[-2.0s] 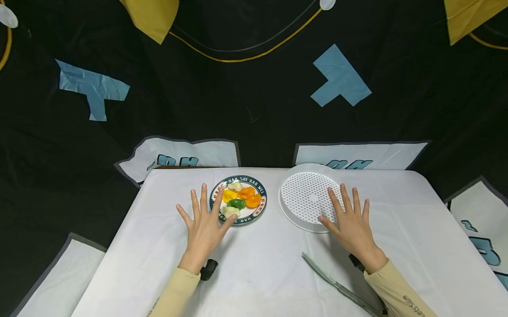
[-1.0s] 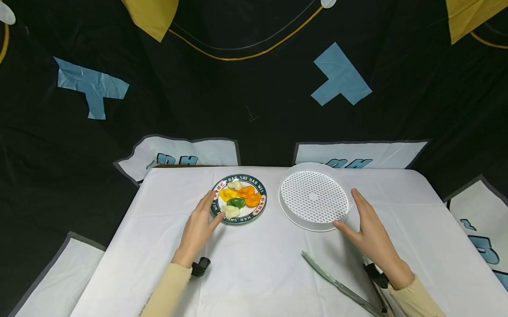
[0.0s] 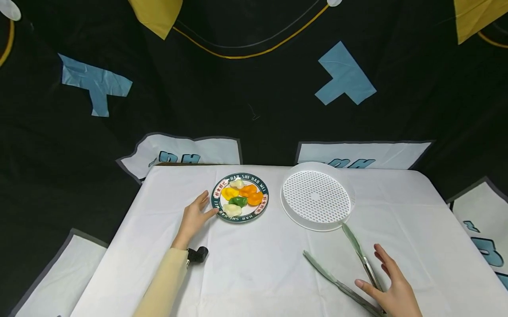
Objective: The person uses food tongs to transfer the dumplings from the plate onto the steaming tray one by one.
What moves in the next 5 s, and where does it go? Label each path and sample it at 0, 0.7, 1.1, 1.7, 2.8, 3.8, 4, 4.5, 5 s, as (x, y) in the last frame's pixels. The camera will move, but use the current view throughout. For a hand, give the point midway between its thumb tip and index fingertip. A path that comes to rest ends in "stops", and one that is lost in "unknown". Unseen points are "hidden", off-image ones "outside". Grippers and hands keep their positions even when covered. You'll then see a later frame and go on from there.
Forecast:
green-tipped metal tongs: (354, 273) (354, 273) (352, 272) (354, 270) (320, 239) (263, 220) (262, 219) (258, 217) (258, 216)
right hand: (357, 256) (362, 283) (359, 283) (357, 281) (324, 253) (268, 225) (265, 223) (262, 219) (262, 219)

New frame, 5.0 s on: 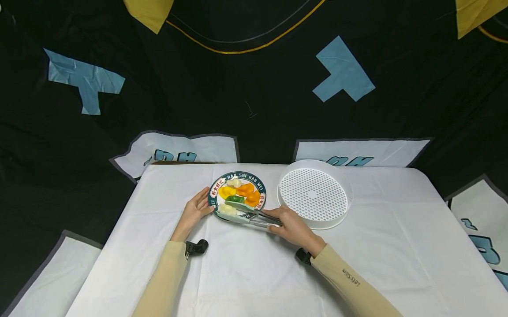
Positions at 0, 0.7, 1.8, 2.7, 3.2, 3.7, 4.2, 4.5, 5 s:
green-tipped metal tongs: (254, 217) (263, 207) (315, 187) (317, 188) (315, 185) (283, 193) (260, 202) (258, 204) (256, 204)
pale white dumpling: (227, 210) (236, 199) (290, 176) (295, 178) stops
right hand: (259, 218) (272, 211) (321, 194) (323, 193) (320, 190) (290, 198) (267, 205) (265, 206) (261, 205)

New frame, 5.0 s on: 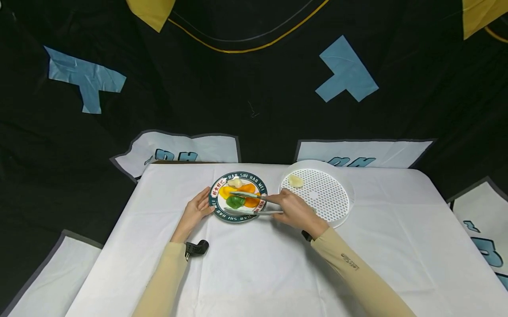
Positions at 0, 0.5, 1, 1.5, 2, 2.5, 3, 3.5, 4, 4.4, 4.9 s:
green-tipped metal tongs: (257, 204) (257, 205) (259, 203) (273, 193) (298, 186) (321, 185) (336, 186) (335, 186) (333, 188) (333, 187) (322, 183)
green dumpling: (235, 202) (235, 202) (236, 199) (246, 186) (270, 176) (293, 171) (312, 171) (313, 174) (312, 177) stops
right hand: (263, 205) (263, 206) (266, 205) (280, 196) (303, 191) (325, 191) (341, 193) (340, 193) (338, 193) (338, 193) (325, 190)

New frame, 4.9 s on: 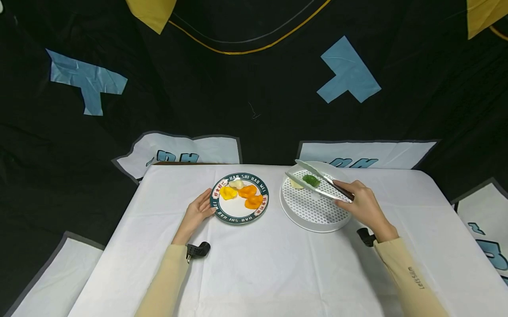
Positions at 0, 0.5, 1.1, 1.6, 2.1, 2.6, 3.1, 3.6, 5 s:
green-tipped metal tongs: (324, 184) (289, 188) (258, 197) (251, 199) (248, 197) (244, 195) (246, 197) (255, 194) (332, 187)
yellow dumpling: (229, 193) (229, 193) (229, 193) (229, 193) (229, 193) (228, 188) (226, 191) (230, 187) (304, 171)
right hand: (327, 191) (296, 195) (266, 203) (258, 203) (253, 201) (252, 198) (251, 201) (262, 198) (336, 193)

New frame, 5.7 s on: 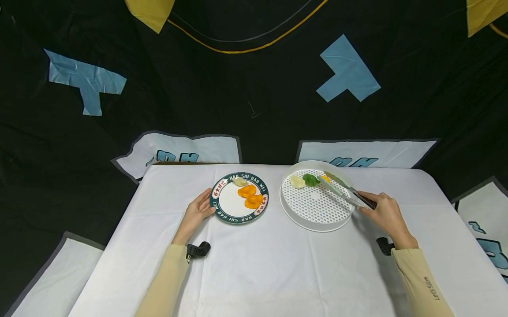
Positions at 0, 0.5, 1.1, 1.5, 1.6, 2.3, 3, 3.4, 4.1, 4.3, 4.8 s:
green-tipped metal tongs: (349, 193) (340, 187) (295, 200) (279, 207) (278, 207) (274, 208) (276, 204) (298, 193) (323, 196) (321, 197) (316, 201)
orange dumpling: (254, 202) (254, 202) (254, 202) (254, 202) (254, 202) (253, 201) (251, 196) (269, 180) (295, 182) (295, 184) (294, 190)
right hand: (353, 200) (343, 195) (300, 205) (287, 212) (285, 212) (281, 212) (284, 209) (305, 199) (327, 203) (326, 205) (322, 206)

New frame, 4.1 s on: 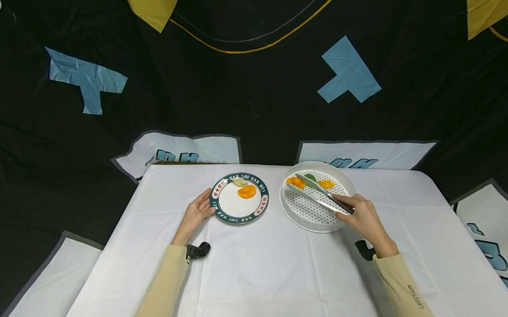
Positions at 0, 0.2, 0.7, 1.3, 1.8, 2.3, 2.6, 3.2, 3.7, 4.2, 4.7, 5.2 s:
green-tipped metal tongs: (323, 196) (321, 198) (317, 202) (312, 196) (287, 198) (271, 198) (267, 199) (269, 198) (276, 196) (308, 192) (336, 199) (339, 203)
orange dumpling: (295, 182) (295, 185) (294, 190) stops
orange dumpling: (247, 191) (247, 191) (247, 191) (247, 191) (247, 191) (247, 191) (247, 191) (246, 191) (250, 187) (277, 178) (307, 182) (313, 189)
right hand: (327, 204) (326, 206) (322, 207) (317, 203) (292, 203) (279, 202) (276, 202) (276, 201) (284, 201) (313, 198) (341, 205) (345, 209)

